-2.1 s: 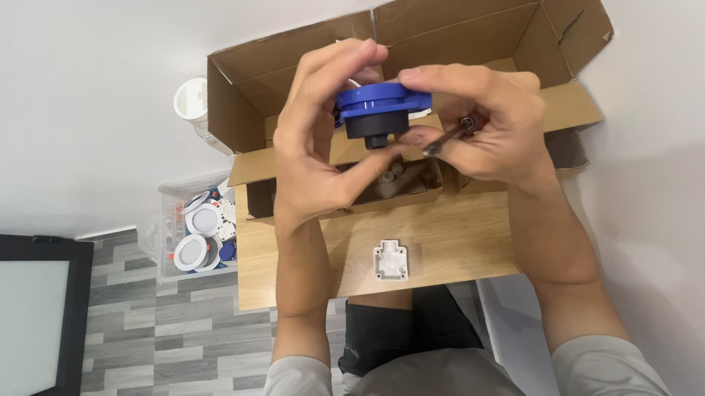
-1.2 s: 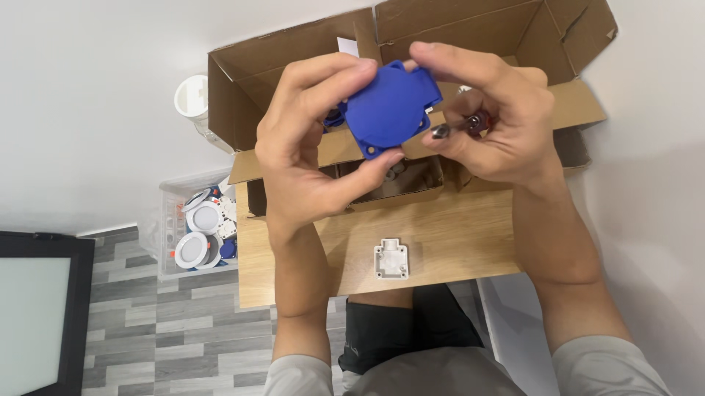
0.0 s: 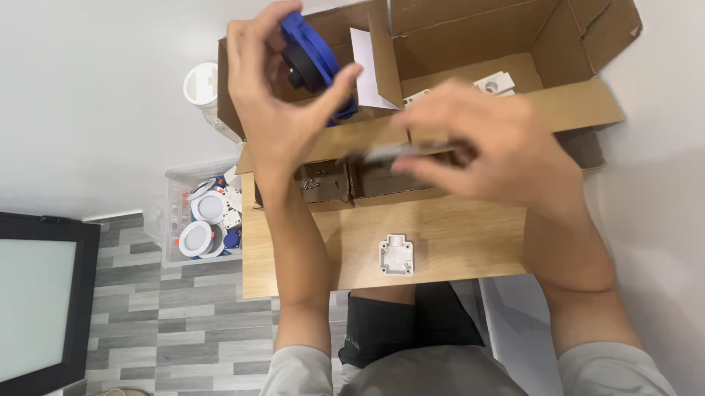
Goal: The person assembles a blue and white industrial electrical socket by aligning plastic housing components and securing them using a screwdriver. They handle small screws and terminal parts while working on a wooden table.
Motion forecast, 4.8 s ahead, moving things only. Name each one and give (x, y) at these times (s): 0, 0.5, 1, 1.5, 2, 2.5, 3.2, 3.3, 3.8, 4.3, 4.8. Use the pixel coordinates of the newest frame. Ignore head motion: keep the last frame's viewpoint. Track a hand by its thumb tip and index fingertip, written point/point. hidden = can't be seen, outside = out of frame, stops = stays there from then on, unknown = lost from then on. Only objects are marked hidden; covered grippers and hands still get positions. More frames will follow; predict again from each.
blue socket cover with black insert: (308, 55) (297, 87) (312, 96) hidden hidden hidden hidden hidden (347, 117) stops
white plastic socket housing: (397, 255) (394, 263) (392, 267) (406, 143) (412, 115) (408, 111) (419, 105) (416, 105) (426, 107) stops
orange-handled screwdriver: (438, 147) (411, 248) (419, 236) (446, 155) (481, 147) (473, 104) (507, 134) (502, 138) (492, 117) (531, 129) (516, 120)
left hand: (359, 60)/(300, 10) (307, 110)/(287, 72) (329, 97)/(300, 80) (371, 112)/(392, 80) (408, 146)/(406, 58) (414, 139)/(403, 67) (415, 142)/(391, 39) (409, 139)/(386, 49) (409, 137)/(403, 85) (385, 169)/(387, 44) (424, 151)/(398, 103)
right hand: (394, 170)/(397, 132) (410, 270)/(389, 261) (414, 270)/(395, 252) (420, 173)/(421, 101) (414, 182)/(450, 60) (466, 118)/(446, 42) (421, 137)/(454, 72) (417, 152)/(456, 74) (473, 135)/(458, 16) (445, 151)/(478, 52) (487, 146)/(476, 19)

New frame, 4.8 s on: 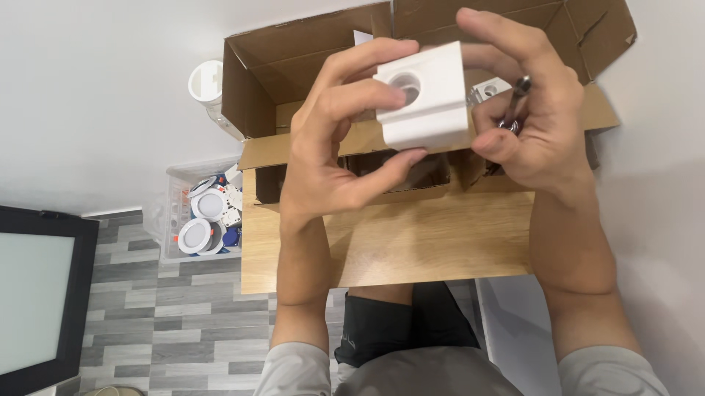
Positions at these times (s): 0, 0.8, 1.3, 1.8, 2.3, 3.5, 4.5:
white plastic socket housing: (424, 97) (431, 81) (446, 70) (428, 81) (429, 77) (436, 79) (421, 81)
orange-handled screwdriver: (512, 117) (528, 141) (540, 113) (528, 125) (523, 109) (553, 112) (560, 105)
left hand: (423, 144)/(399, 96) (413, 136)/(392, 57) (421, 135)/(419, 114) (430, 131)/(382, 29) (408, 109)/(403, 96) (432, 161)/(420, 59) (442, 151)/(386, 72)
right hand: (483, 140)/(475, 19) (443, 135)/(483, 70) (454, 115)/(493, 21) (443, 115)/(468, 63) (457, 105)/(473, 18) (444, 125)/(479, 34) (442, 115)/(487, 21)

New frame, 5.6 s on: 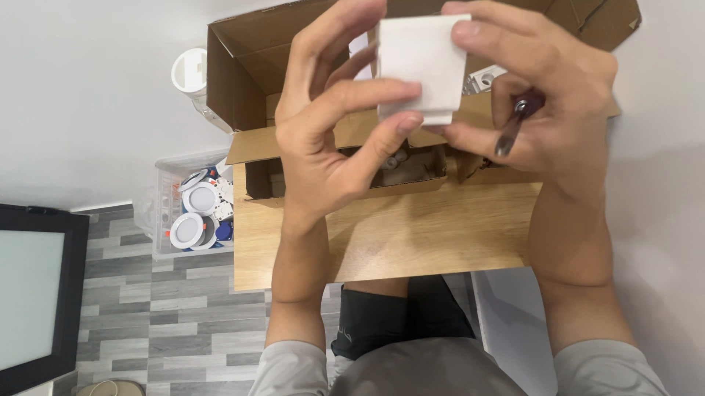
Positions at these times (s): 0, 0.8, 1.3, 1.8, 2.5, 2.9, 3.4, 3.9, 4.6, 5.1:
white plastic socket housing: (421, 68) (516, 52) (466, 75) (466, 75) (466, 75) (466, 75) (466, 75) (466, 75) hidden hidden
orange-handled screwdriver: (519, 116) (627, 102) (522, 187) (427, 264) (424, 243) (429, 231) (436, 225) (441, 220) stops
assembled blue and white socket: hidden hidden hidden (189, 213) (208, 218) (175, 235) (159, 297) (347, 287) (357, 276) (357, 276)
left hand: (412, 111)/(412, 86) (389, 105)/(391, 90) (157, 143)/(149, 185) unknown
right hand: (427, 108)/(464, 34) (522, 22)/(569, 10) (595, 53)/(547, 36) (424, 259)/(395, 259) (403, 243)/(394, 249) (420, 235)/(395, 236) (441, 236)/(414, 229) (370, 292)/(366, 247) (378, 281)/(375, 247) (380, 279)/(376, 245)

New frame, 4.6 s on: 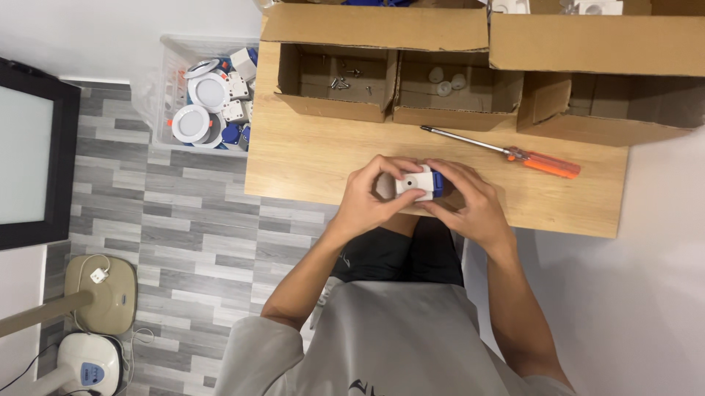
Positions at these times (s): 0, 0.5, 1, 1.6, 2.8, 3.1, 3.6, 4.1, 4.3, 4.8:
orange-handled screwdriver: (503, 151) (503, 151) (503, 151) (503, 151) (503, 151) (503, 151) (503, 151) (509, 151) (511, 160) (531, 216)
assembled blue and white socket: (419, 184) (418, 184) (421, 183) (422, 187) (423, 187) (423, 186) (425, 184) (427, 184) (422, 171) (417, 162)
small round white cap: (409, 183) (408, 181) (410, 180) hidden (408, 163) (419, 120) (412, 112) (405, 104) stops
left hand: (424, 194)/(410, 175) (413, 192)/(424, 174) (412, 192)/(418, 180) (419, 196)/(432, 181) (416, 172)/(417, 173) (430, 133)/(422, 129) (430, 146)/(433, 138) (446, 208)/(436, 172) (438, 192)/(433, 162) (429, 183)/(428, 157)
right hand: (419, 201)/(429, 163) (421, 199)/(431, 162) (420, 200)/(429, 162) (420, 200)/(431, 163) (419, 202)/(429, 164) (418, 204)/(429, 164) (417, 205)/(430, 163) (522, 164)/(537, 149) (530, 176)/(544, 164) (576, 231)/(579, 222)

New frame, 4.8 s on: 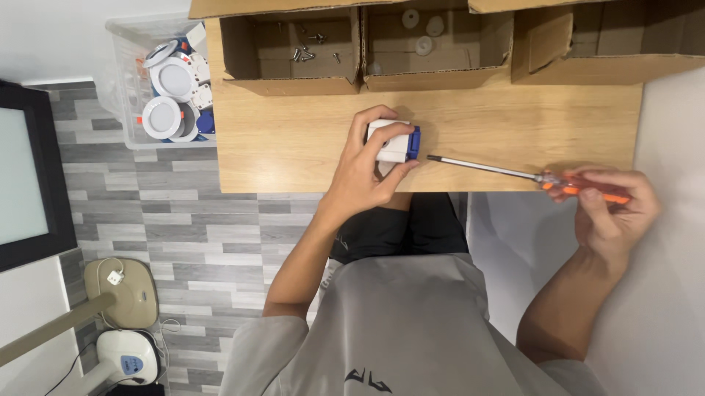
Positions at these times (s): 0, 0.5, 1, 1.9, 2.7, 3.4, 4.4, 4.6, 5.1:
orange-handled screwdriver: (535, 177) (516, 178) (513, 177) (512, 178) (514, 177) stops
right hand: (587, 189)/(590, 178) (562, 184)/(565, 177) (559, 180)/(551, 177) (554, 182)/(552, 175) (549, 192)/(561, 182) (548, 194)/(566, 185) (552, 181)/(556, 174) (546, 193)/(564, 181) (553, 187)/(564, 179)

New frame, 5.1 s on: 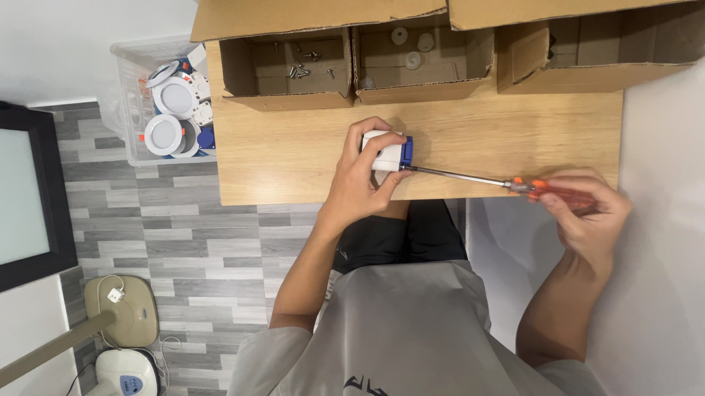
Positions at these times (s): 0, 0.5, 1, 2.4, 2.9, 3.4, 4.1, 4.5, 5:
orange-handled screwdriver: (508, 184) (506, 186) (505, 186) (506, 180) (508, 183) (516, 187) (535, 170) (526, 174) (522, 183)
assembled blue and white socket: (389, 152) (389, 152) (388, 151) (388, 150) (388, 151) (389, 155) (385, 161) (389, 159) (391, 166)
left hand: (410, 168)/(403, 140) (411, 168)/(403, 140) (400, 171)/(403, 138) (400, 169)/(403, 138) (402, 168)/(403, 139) (406, 170)/(407, 171) (308, 80)/(302, 86) (413, 178)/(399, 137) (408, 188)/(404, 156)
right hand: (542, 191)/(552, 183) (544, 184)/(542, 182) (556, 176)/(541, 182) (547, 178)/(550, 173) (539, 198)/(554, 199) (549, 201)/(567, 203) (582, 192)/(589, 192) (566, 196)/(583, 184) (580, 194)/(589, 185)

